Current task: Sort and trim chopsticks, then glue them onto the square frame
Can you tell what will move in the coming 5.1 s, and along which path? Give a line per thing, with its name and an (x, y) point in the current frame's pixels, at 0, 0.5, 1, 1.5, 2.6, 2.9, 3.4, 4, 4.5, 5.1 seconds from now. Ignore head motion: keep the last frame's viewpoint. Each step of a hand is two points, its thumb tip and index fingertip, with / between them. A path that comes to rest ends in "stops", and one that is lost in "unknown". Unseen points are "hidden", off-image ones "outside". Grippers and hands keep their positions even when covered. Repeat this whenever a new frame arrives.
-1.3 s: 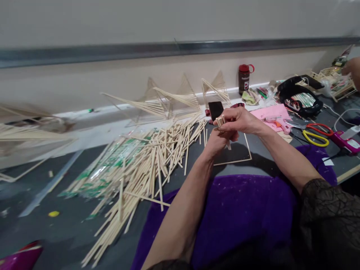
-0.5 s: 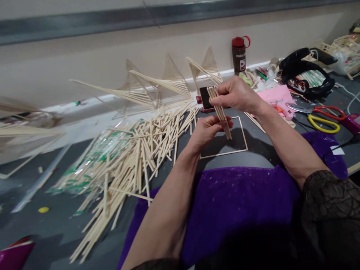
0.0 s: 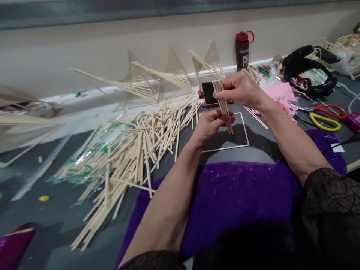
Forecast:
bundle of wooden chopsticks: (224, 107) (225, 108) (225, 107) (224, 107) (239, 87) (239, 84) (228, 99) (223, 108) (222, 108) (221, 104)
left hand: (233, 118)/(233, 116) (232, 117)/(233, 116) (230, 112)/(232, 110) (232, 110)/(234, 110) (236, 126)/(241, 119) (207, 121)/(214, 118) (125, 122)/(126, 122) (142, 135)/(146, 135) (113, 124)/(120, 114) (93, 71)/(108, 75)
right hand: (215, 95)/(227, 99) (217, 97)/(224, 101) (217, 96)/(225, 101) (213, 97)/(221, 103) (230, 72)/(238, 82) (237, 67)/(244, 78) (224, 86)/(236, 96) (215, 97)/(223, 104) (216, 99)/(220, 104) (213, 92)/(219, 98)

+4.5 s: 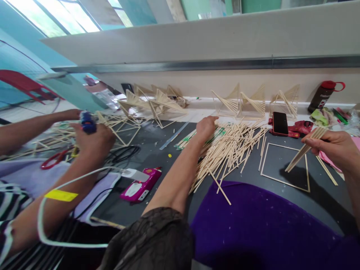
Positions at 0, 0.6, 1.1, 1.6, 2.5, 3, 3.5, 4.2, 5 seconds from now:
bundle of wooden chopsticks: (305, 149) (309, 147) (321, 139) (312, 143) (300, 145) (298, 146) (302, 148) (309, 146) (300, 151)
single wooden chopstick: hidden (233, 108) (289, 133) (294, 142) hidden hidden hidden hidden hidden
left hand: (214, 125)/(218, 119) (234, 101)/(235, 102) (295, 124)/(291, 122) (298, 141)/(298, 139) (300, 147)/(297, 149) (299, 150)/(299, 151) (303, 155)/(303, 156) (210, 132)/(206, 128) (208, 122)/(208, 122)
right hand: (303, 140)/(303, 144) (307, 137)/(307, 141) (318, 128)/(320, 136) (306, 132)/(314, 144) (298, 139)/(297, 143) (298, 140)/(298, 145) (301, 145)/(299, 147) (307, 142)/(304, 143) (298, 147)/(297, 150)

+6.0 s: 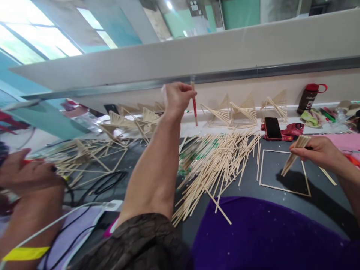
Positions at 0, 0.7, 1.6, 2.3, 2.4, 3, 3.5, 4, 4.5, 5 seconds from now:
bundle of wooden chopsticks: (295, 155) (303, 143) (301, 151) (299, 153) (299, 152) (298, 152) (295, 153) stops
chopsticks in red wrapper: hidden (291, 150) (297, 155) (294, 155) (294, 155) (294, 155) (292, 155) (290, 155) (288, 153) (288, 152)
right hand: (291, 150)/(293, 156) (301, 135)/(301, 140) (301, 144)/(302, 150) (296, 148)/(301, 153) (296, 148)/(301, 154) (296, 151)/(296, 153) (292, 150)/(294, 156) (293, 150)/(295, 157) (290, 146)/(294, 153) (292, 145)/(294, 150)

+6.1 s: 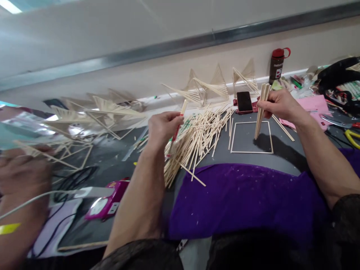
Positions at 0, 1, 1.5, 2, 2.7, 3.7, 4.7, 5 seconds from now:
bundle of wooden chopsticks: (261, 112) (248, 136) (245, 138) (244, 138) (239, 130) (241, 132) (248, 134) (252, 137)
single wooden chopstick: hidden hidden hidden hidden (288, 103) (294, 150) (293, 153) (293, 153)
right hand: (257, 105)/(260, 112) (240, 127)/(246, 129) (238, 128)/(245, 128) (238, 128)/(248, 130) (281, 93)/(282, 101) (302, 147)/(296, 148) (246, 135)/(255, 138) (250, 139)/(259, 141)

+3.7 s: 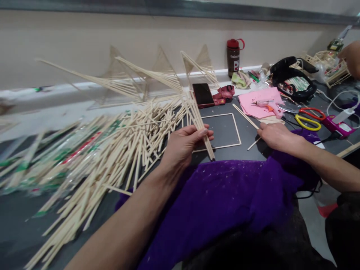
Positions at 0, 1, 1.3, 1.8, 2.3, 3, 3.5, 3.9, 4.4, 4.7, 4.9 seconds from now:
bundle of wooden chopsticks: (201, 126) (208, 126) (214, 129) (213, 131) (216, 133) (216, 131) (205, 129) (207, 130) (202, 128) (198, 128) (186, 126)
single wooden chopstick: hidden hidden hidden hidden hidden (237, 103) (247, 116) (242, 122) stops
single wooden chopstick: (246, 117) (246, 117) (246, 117) (246, 117) (246, 117) (246, 117) (246, 117) (246, 117) (243, 114) (228, 103) (212, 112)
left hand: (210, 129)/(207, 129) (216, 136)/(220, 137) (221, 139)/(223, 140) (219, 143)/(226, 142) (226, 140)/(230, 145) (225, 138)/(226, 144) (215, 129)/(217, 137) (217, 130)/(218, 138) (219, 134)/(215, 142) (214, 129)/(213, 144) (209, 126)/(208, 128)
right hand: (266, 134)/(261, 136) (206, 127)/(217, 130) (213, 132)/(222, 133) (211, 133)/(221, 135) (212, 138)/(224, 138) (234, 102)/(234, 105) (250, 119)/(248, 115) (250, 120)/(249, 117) (248, 118)/(249, 117) (235, 114)/(234, 113) (216, 126)/(218, 124)

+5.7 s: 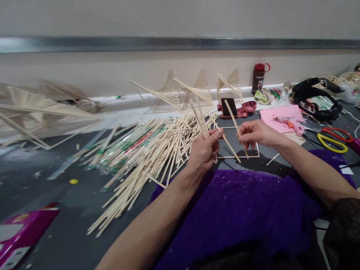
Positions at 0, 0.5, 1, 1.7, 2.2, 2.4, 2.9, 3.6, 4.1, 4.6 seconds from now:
bundle of wooden chopsticks: (205, 133) (206, 133) (215, 131) (219, 139) (225, 146) (236, 158) (243, 164) (238, 162) (237, 160) (235, 156)
single wooden chopstick: (226, 140) (223, 140) (219, 139) (190, 103) (231, 132) stops
left hand: (227, 131)/(221, 134) (227, 131)/(224, 132) (232, 138)/(232, 139) (226, 143)/(233, 159) (232, 151)/(234, 165) (239, 173)/(238, 184) (243, 177)/(242, 191) (238, 171)/(241, 189) (237, 170)/(240, 186) (237, 168)/(238, 182)
right hand: (239, 142)/(241, 140) (265, 130)/(265, 134) (222, 110)/(225, 112) (200, 71)/(204, 74) (254, 118)/(258, 122) (256, 141)/(259, 145) (215, 137)/(220, 140) (191, 120)/(193, 125) (196, 110)/(198, 113) (180, 123)/(186, 123)

